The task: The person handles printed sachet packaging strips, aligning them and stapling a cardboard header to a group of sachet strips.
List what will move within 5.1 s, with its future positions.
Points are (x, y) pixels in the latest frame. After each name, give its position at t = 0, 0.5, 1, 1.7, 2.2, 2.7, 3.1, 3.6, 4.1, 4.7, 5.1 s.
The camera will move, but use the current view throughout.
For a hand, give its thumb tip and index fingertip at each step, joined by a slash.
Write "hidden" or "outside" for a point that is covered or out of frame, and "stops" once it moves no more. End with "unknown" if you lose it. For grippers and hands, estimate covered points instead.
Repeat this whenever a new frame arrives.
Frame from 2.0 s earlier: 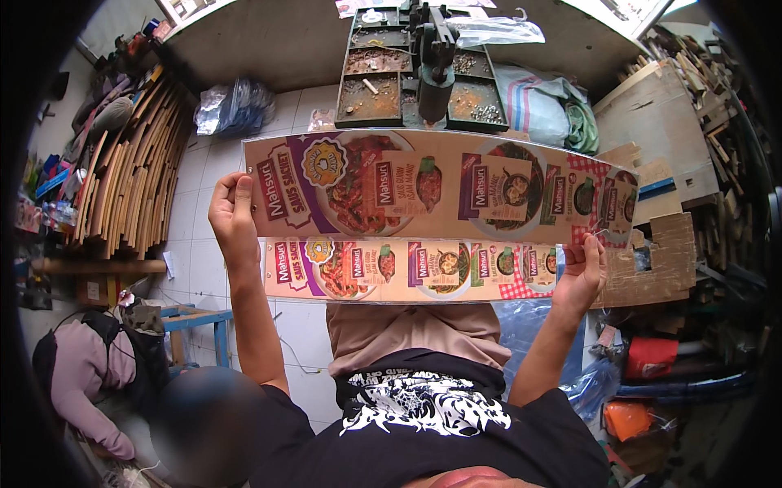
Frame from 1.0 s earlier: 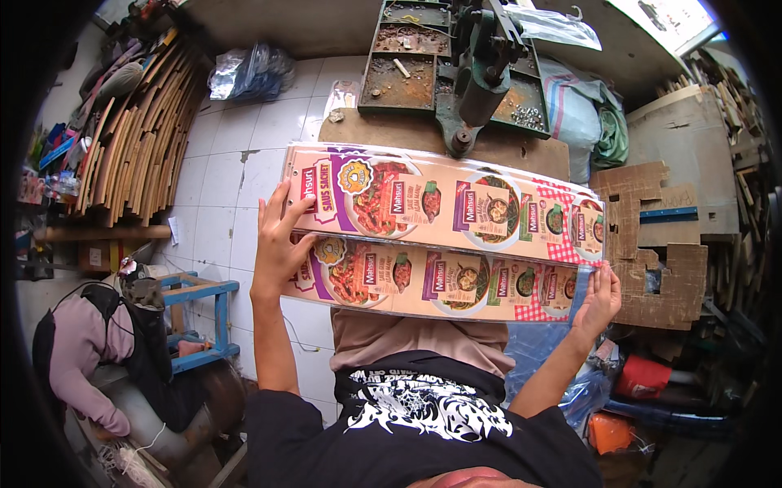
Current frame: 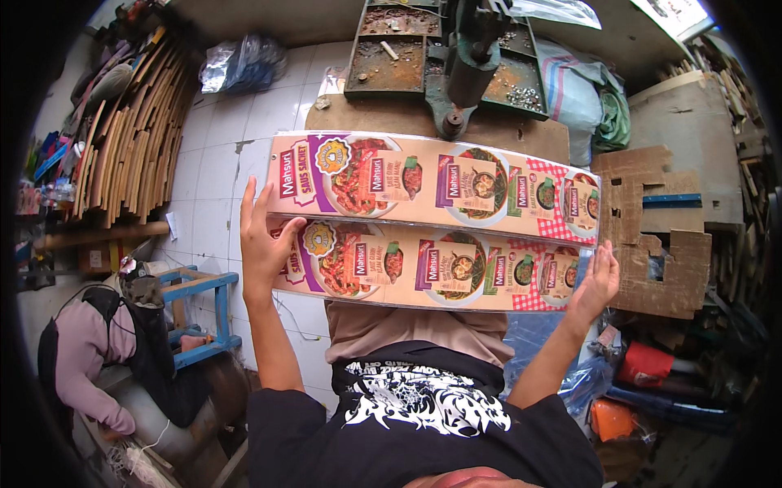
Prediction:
printed Mahsuri sachet display strip: (420, 265) (417, 265) (418, 265) (417, 266) (419, 266) (419, 264) (420, 264) (420, 267) (417, 272) (427, 286) (454, 288)
left hand: (301, 219)/(273, 184) (269, 242)/(260, 231) (266, 240)/(261, 234) (263, 239)/(258, 237) (261, 232)/(252, 227) (258, 228)/(247, 218) (260, 227)/(253, 214) (268, 225)/(261, 207) (266, 230)/(260, 211) (259, 265)/(256, 237) (285, 250)/(298, 228)
right hand: (607, 253)/(604, 249) (588, 273)/(583, 275) (586, 271)/(582, 274) (579, 269)/(577, 272) (579, 269)/(577, 271) (579, 269)/(577, 270) (578, 268)/(577, 271) (577, 268)/(577, 271) (579, 266)/(576, 267) (594, 274)/(590, 275) (614, 285)/(610, 284)

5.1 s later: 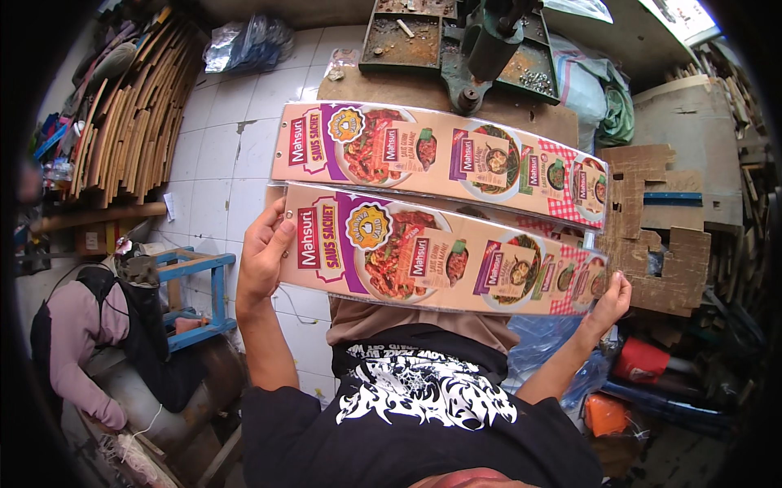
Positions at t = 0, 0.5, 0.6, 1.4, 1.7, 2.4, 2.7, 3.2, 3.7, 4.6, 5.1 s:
printed Mahsuri sachet display strip: (464, 264) (460, 297) (462, 304) (448, 303) (448, 303) (447, 302) (446, 304) (446, 307) (445, 310) (453, 304) (472, 288)
small metal hook: hidden (485, 247) (473, 240) (442, 223) (440, 224) (443, 221) (443, 226) (440, 233) (438, 237) (459, 223) (488, 220)
left hand: (291, 219)/(303, 198) (396, 229)/(414, 212) (403, 232)/(422, 215) (407, 246)/(429, 209) (407, 246)/(426, 210) (408, 241)/(425, 203) (408, 247)/(428, 204) (406, 248)/(425, 201) (404, 248)/(422, 205) (406, 244)/(406, 216) (406, 232)/(418, 207)
right hand: (618, 272)/(614, 271) (482, 262)/(491, 257) (462, 248)/(475, 247) (444, 239)/(456, 237) (442, 242)/(454, 238) (444, 241)/(456, 239) (444, 244)/(455, 243) (442, 250)/(452, 251) (437, 248)/(449, 255) (457, 234)/(471, 235) (484, 234)/(481, 234)

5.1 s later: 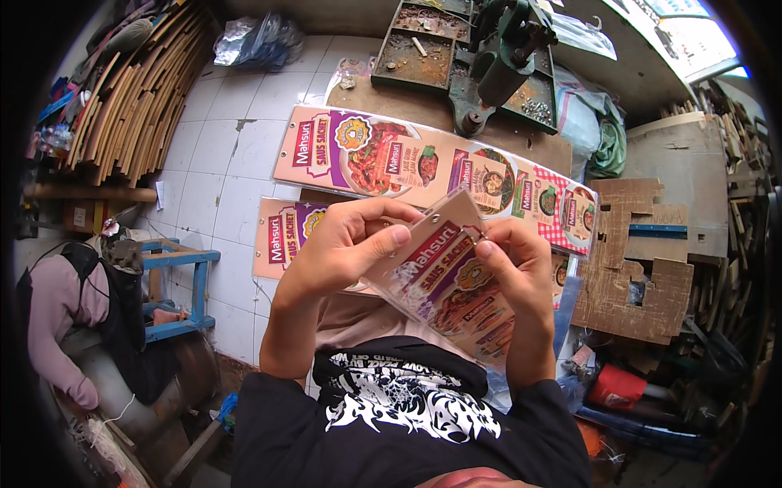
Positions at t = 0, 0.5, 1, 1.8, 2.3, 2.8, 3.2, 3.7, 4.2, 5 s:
printed Mahsuri sachet display strip: (464, 300) (481, 291) (478, 291) (475, 250) (474, 247) (467, 245) (469, 226) (462, 300) (465, 298) (460, 303)
small metal hook: (484, 237) (515, 218) (445, 245) (441, 260) (435, 261) (431, 249) (435, 249) (443, 238) (456, 235) (449, 239)
left hand: (406, 241)/(419, 218) (416, 251)/(426, 223) (412, 256)/(422, 223) (420, 262)/(427, 220) (417, 264)/(424, 222) (412, 261)/(416, 225) (412, 261)/(419, 226) (410, 258)/(417, 233) (412, 254)/(420, 226) (413, 262)/(418, 227)
right hand: (479, 250)/(476, 250) (506, 226)/(516, 227) (445, 257)/(456, 258) (443, 269)/(457, 285) (436, 280)/(450, 290) (443, 274)/(457, 286) (429, 267)/(446, 267) (447, 248)/(465, 248) (452, 248)/(457, 217) (445, 250)/(455, 221)

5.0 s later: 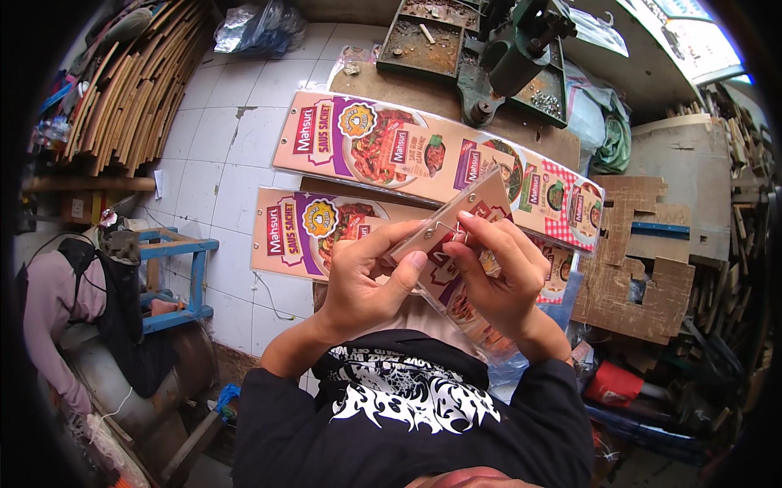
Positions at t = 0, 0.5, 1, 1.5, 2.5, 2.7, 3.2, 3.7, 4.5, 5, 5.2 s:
printed Mahsuri sachet display strip: (467, 300) (464, 300) (457, 303) (457, 304) (460, 299) (461, 299) (466, 298) (467, 295) (478, 288) stops
small metal hook: (457, 233) (453, 236) (442, 238) (441, 239) (445, 241) (449, 241) (463, 235) (474, 230) (501, 194) stops
left hand: (419, 256)/(425, 219) (417, 254)/(423, 221) (417, 247)/(417, 232) (420, 243)/(418, 232) (421, 243)/(421, 231) (425, 245)/(422, 231) (429, 245)/(422, 227) (429, 244)/(422, 226) (396, 224)/(397, 204) (266, 189)/(219, 161) (393, 255)/(378, 187)
right hand: (452, 244)/(465, 214) (449, 247)/(459, 217) (443, 252)/(453, 223) (445, 252)/(452, 225) (445, 252)/(453, 226) (448, 255)/(458, 228) (450, 255)/(460, 222) (457, 248)/(468, 214) (491, 217)/(499, 187) stops

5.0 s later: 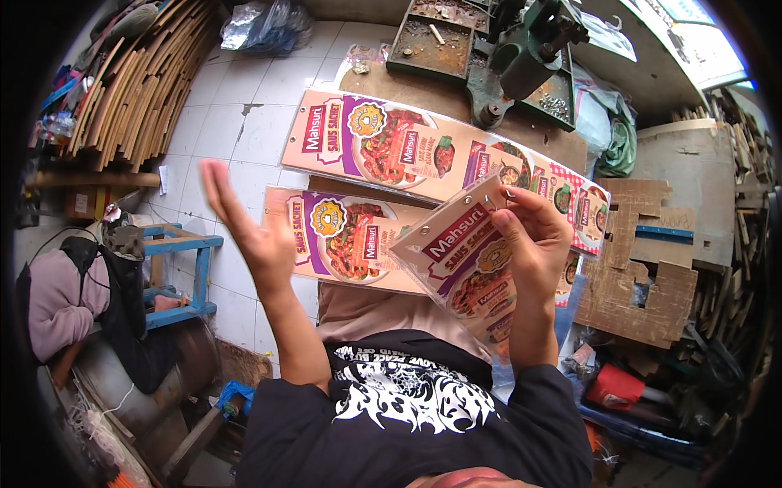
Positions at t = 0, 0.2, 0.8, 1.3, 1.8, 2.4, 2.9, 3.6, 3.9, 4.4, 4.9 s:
printed Mahsuri sachet display strip: (483, 288) (484, 289) (467, 298) (465, 300) (471, 302) (470, 305) (467, 306) (480, 290) (484, 288) (484, 285) (491, 279)
small metal hook: (508, 196) (508, 196) (451, 235) (450, 239) (460, 240) hidden hidden (504, 216) (518, 237) (518, 223) (525, 217)
left hand: (275, 188)/(228, 159) (403, 256)/(389, 188) (426, 248)/(430, 224) (429, 248)/(434, 226) (441, 257)/(444, 219) (446, 267)/(447, 222) (446, 267)/(447, 226) (427, 255)/(432, 223) (429, 248)/(433, 216) (424, 245)/(429, 219) (396, 227)/(406, 214)
right hand: (496, 217)/(505, 188) (498, 216)/(507, 187) (456, 245)/(468, 234) (465, 246)/(461, 231) (479, 253)/(470, 224) (483, 252)/(477, 235) (480, 264)/(475, 240) (503, 231)/(509, 214) (506, 249)/(511, 228) (503, 241)/(504, 217) (508, 232)/(510, 211)

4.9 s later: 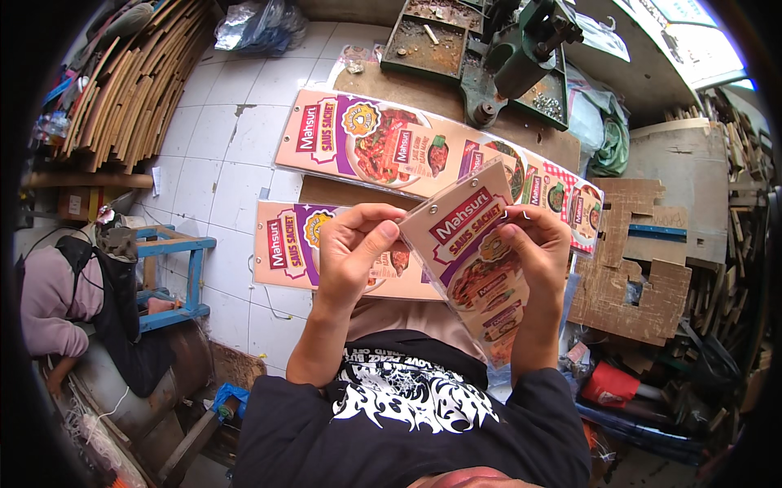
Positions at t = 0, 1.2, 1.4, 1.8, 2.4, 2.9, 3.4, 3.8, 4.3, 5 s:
printed Mahsuri sachet display strip: (486, 277) (484, 277) (486, 282) (474, 284) (483, 275) (484, 275) (500, 254) stops
small metal hook: (519, 215) (521, 215) (522, 218) (476, 234) (452, 234) (453, 238) (437, 248) (452, 243) (439, 253) (440, 238)
left hand: (391, 225)/(401, 213) (360, 219)/(339, 168) (420, 252)/(422, 213) (412, 250)/(417, 214) (410, 257)/(419, 219) (412, 258)/(421, 223) (413, 263)/(416, 225) (413, 263)/(418, 225) (413, 267)/(411, 234) (404, 259)/(404, 228)
right hand: (503, 231)/(504, 209) (504, 230)/(508, 208) (506, 233)/(513, 208) (464, 247)/(487, 238) (453, 254)/(469, 233) (457, 253)/(470, 221) (452, 265)/(455, 234) (455, 252)/(467, 229) (454, 266)/(456, 236) (451, 252)/(461, 226)

